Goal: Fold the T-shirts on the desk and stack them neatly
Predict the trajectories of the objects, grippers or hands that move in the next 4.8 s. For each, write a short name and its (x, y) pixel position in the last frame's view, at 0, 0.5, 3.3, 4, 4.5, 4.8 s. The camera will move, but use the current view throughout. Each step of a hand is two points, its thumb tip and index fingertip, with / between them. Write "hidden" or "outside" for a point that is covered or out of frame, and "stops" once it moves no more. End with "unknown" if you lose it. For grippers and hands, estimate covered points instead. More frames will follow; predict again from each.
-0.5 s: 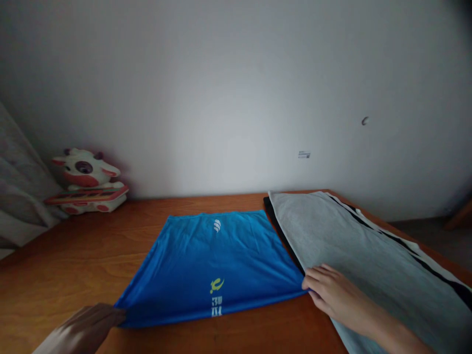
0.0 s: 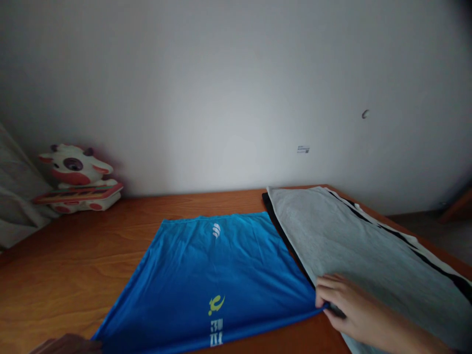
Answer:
blue printed T-shirt: (218, 277) (219, 285) (270, 251) (358, 252) stops
right hand: (333, 308)/(322, 313) (285, 314)/(280, 301) (353, 273)/(357, 280) (395, 267)/(399, 269) (254, 224)/(256, 217) (235, 235)/(240, 224)

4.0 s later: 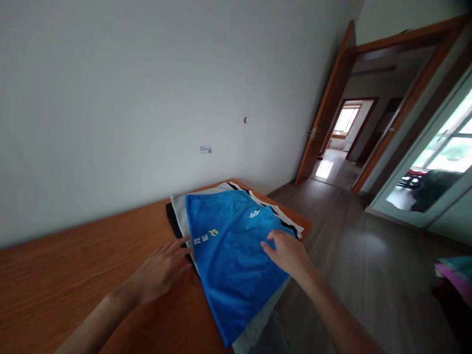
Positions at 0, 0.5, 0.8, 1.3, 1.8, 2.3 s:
left hand: (187, 263)/(194, 252) (25, 338)/(38, 319) (24, 344)/(24, 321) stops
right hand: (264, 242)/(267, 241) (140, 260)/(147, 247) (110, 291)/(125, 267) (113, 291)/(124, 269) (214, 229)/(189, 227) (207, 228)/(195, 226)

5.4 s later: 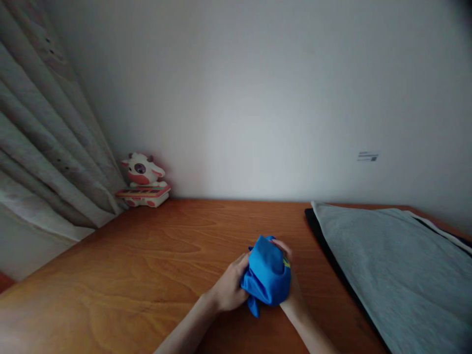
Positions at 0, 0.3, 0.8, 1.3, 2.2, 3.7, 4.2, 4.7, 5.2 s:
blue printed T-shirt: (266, 273) (249, 260) (306, 242) (164, 230) stops
gray T-shirt: (398, 275) (398, 275) (398, 275) (398, 275) outside (270, 288) (286, 248) (359, 250) (183, 249)
left hand: (254, 286)/(264, 258) (247, 260)/(250, 247) (266, 294)/(268, 262) (260, 292)/(273, 274) (237, 256)/(241, 251) (244, 247)/(248, 253) (221, 234)/(219, 236) (232, 250)/(228, 242) (251, 277)/(258, 268)
right hand: (265, 260)/(273, 244) (263, 265)/(261, 244) (318, 246)/(330, 244) (275, 250)/(266, 251) (343, 254)/(346, 249) (258, 311)/(267, 237) (288, 243)/(316, 231) (349, 244)/(384, 251) (285, 246)/(276, 250)

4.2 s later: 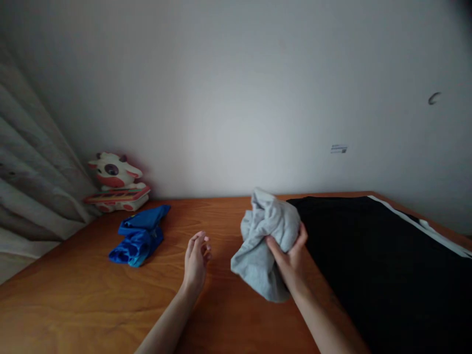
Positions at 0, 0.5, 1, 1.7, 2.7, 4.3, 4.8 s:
gray T-shirt: (265, 241) (329, 236) (163, 254) (114, 258) (101, 273) stops
black T-shirt: (383, 270) (383, 270) (383, 270) (383, 270) (462, 306) (302, 237) (144, 195)
left hand: (204, 233)/(203, 236) (215, 248)/(211, 241) (235, 273)/(241, 264) (166, 241)/(158, 237) (233, 263)/(238, 261) (217, 239)/(218, 251) (228, 247)/(226, 256)
right hand: (269, 235)/(295, 222) (323, 230)/(352, 233) (267, 239)/(259, 243) (265, 239)/(259, 246) (315, 228)/(309, 229) (306, 229)/(302, 221) (259, 245)/(252, 258)

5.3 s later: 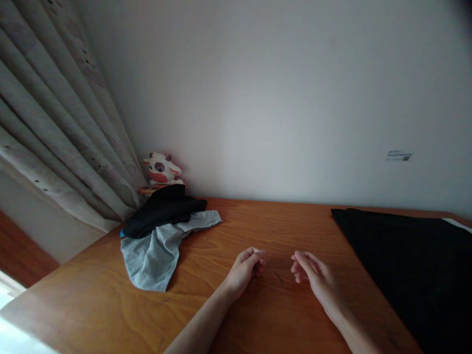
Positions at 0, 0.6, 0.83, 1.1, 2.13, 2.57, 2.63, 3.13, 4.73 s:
black T-shirt: (413, 270) outside outside outside (258, 288) (335, 259) (346, 255) (212, 239) (212, 239)
black T-shirt with white trim: hidden hidden hidden (435, 282) (435, 282) (435, 282) (435, 282) (435, 282) outside
left hand: (265, 251)/(261, 260) (268, 250)/(266, 260) (271, 251)/(267, 260) (278, 267)/(263, 239) unknown
right hand: (300, 252)/(295, 260) (384, 265)/(377, 265) (388, 251)/(378, 250) (341, 245)/(333, 246) (284, 294)/(282, 256) unknown

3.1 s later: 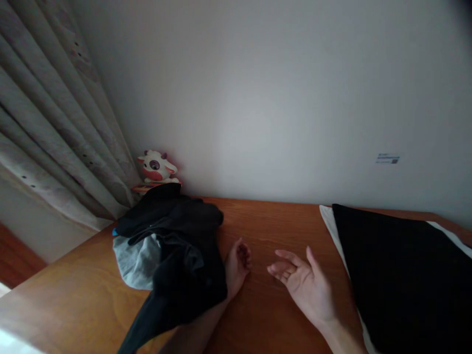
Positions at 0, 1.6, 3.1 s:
black T-shirt with white trim: (406, 275) outside (327, 287)
left hand: (243, 239)/(243, 249) (237, 235)/(229, 245) (270, 281)/(265, 264)
right hand: (305, 247)/(277, 253) (365, 249)/(363, 248) (264, 273)/(256, 262)

